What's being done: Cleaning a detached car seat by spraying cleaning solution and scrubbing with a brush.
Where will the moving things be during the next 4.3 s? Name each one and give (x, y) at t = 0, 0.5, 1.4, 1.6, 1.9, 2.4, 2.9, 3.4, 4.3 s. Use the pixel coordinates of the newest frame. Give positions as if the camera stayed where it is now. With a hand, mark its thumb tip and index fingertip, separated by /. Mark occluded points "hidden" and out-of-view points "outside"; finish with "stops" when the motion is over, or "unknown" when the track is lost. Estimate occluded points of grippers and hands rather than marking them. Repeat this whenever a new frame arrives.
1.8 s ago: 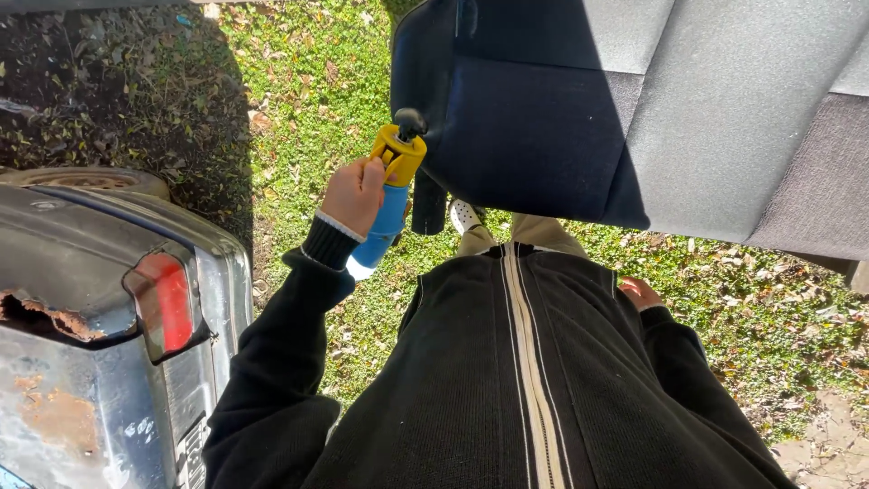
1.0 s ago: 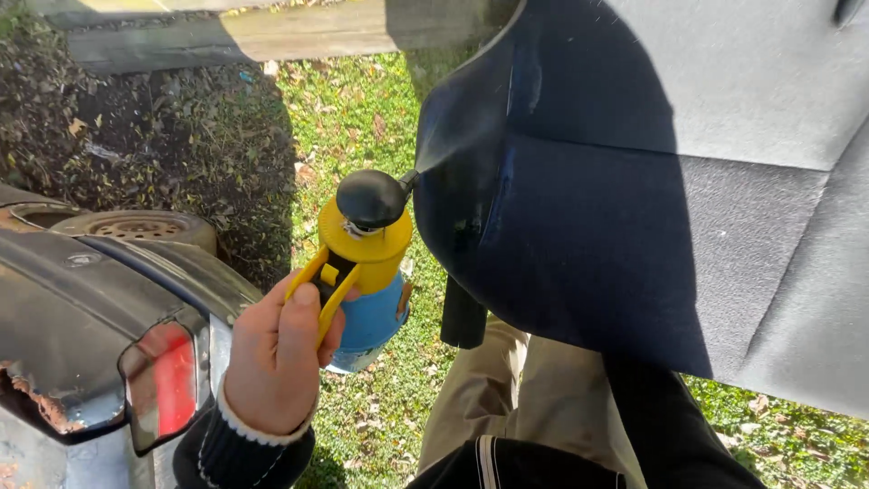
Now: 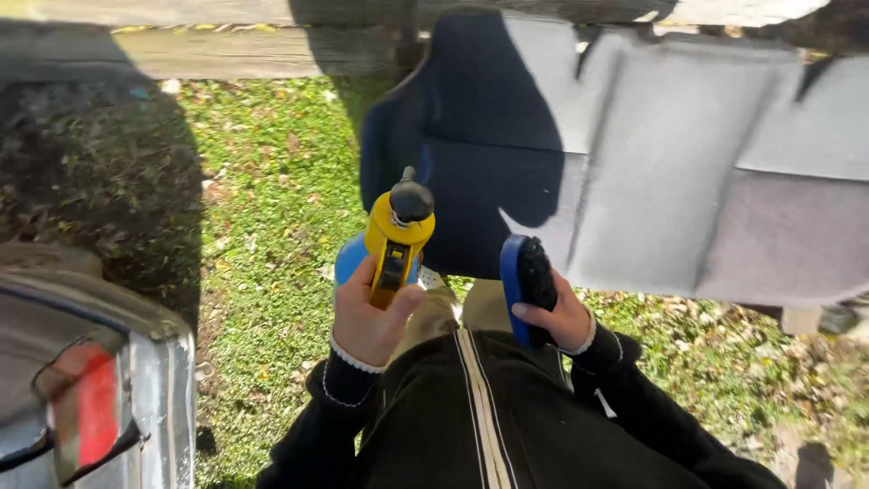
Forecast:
blue and yellow pump sprayer: (391, 242) (537, 230) (395, 277) (394, 287) (386, 282) stops
blue scrub brush: (525, 288) (675, 300) (552, 256) (522, 257) (400, 199) (389, 157) (411, 63) (400, 69) (391, 206)
left hand: (430, 279)/(409, 286) (524, 252)/(512, 278) (417, 294)/(401, 291) (421, 321)/(400, 308) (377, 246)/(334, 185) (382, 157)/(399, 145) (399, 91)/(407, 76) (392, 101)/(409, 80) (378, 185)/(396, 186)
right hand: (510, 318)/(518, 279) (643, 312)/(671, 273) (542, 277)/(543, 238) (517, 268)/(511, 248) (411, 221)/(406, 182) (459, 179)/(477, 145) stops

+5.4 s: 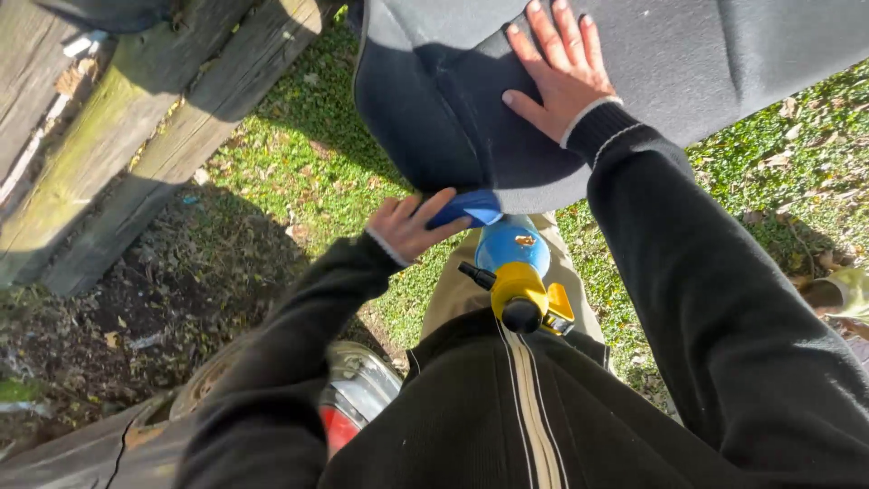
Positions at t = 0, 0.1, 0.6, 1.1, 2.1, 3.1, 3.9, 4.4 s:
blue scrub brush: (462, 211) (451, 216) (411, 206) (397, 150) (340, 52) (466, 179) (476, 172) (470, 182)
left hand: (428, 218)/(454, 217) (441, 212)/(454, 208) (424, 211)/(409, 193) (425, 172)/(408, 150) (377, 96)/(358, 66) (444, 176)/(459, 155) (441, 168)/(465, 150) (446, 188)/(467, 179)

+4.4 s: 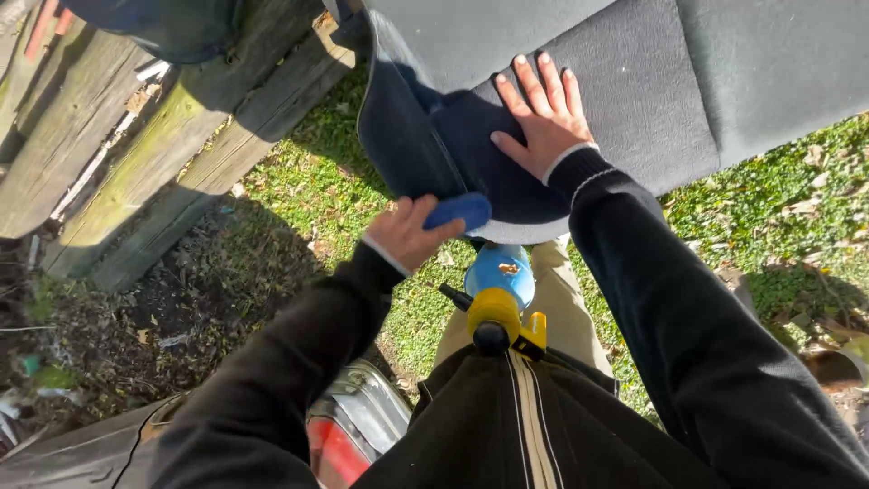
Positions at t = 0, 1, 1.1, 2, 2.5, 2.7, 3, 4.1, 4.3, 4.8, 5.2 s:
blue scrub brush: (455, 215) (354, 89) (402, 161) (434, 237) (432, 214) (404, 138) (382, 88) (452, 269) (414, 210) (509, 193) (509, 193)
left hand: (433, 219)/(451, 211) (373, 139)/(378, 115) (399, 187)/(408, 167) (425, 225)/(441, 214) (419, 217)/(436, 202) (421, 180)/(401, 175) (395, 132)/(405, 114) (466, 286)/(463, 264) (451, 233)/(428, 196) (399, 243)/(381, 222) (446, 366)/(413, 336)
right hand: (497, 144)/(496, 81) (499, 138)/(498, 76) (500, 139)/(500, 77) (506, 136)/(507, 74) (504, 141)/(504, 79) (502, 139)/(503, 76) (500, 142)/(500, 81) (509, 138)/(522, 70) (519, 133)/(524, 70) (562, 184)/(547, 134) (541, 291)/(515, 241)

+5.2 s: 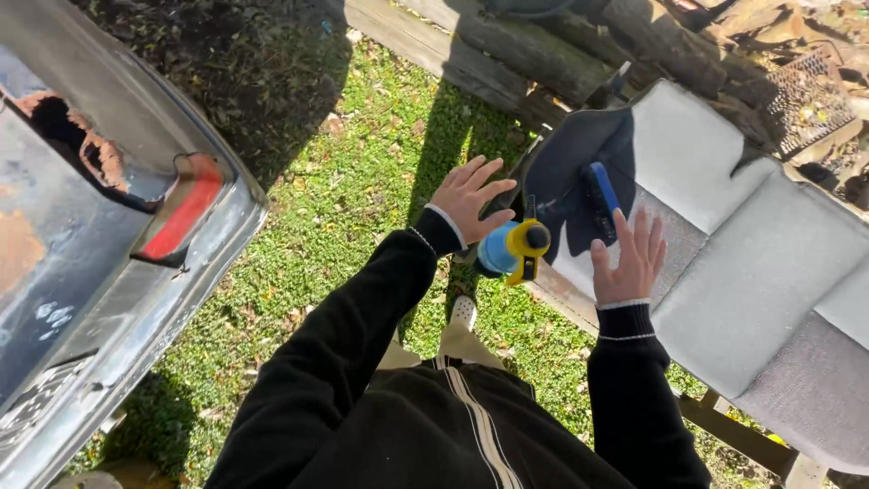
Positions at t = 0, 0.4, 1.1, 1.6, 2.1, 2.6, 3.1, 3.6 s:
left hand: (509, 211)/(510, 181) (309, 310)/(287, 283) outside outside outside outside outside outside
right hand: (589, 243)/(613, 210) (383, 286)/(374, 241) outside outside outside outside outside outside

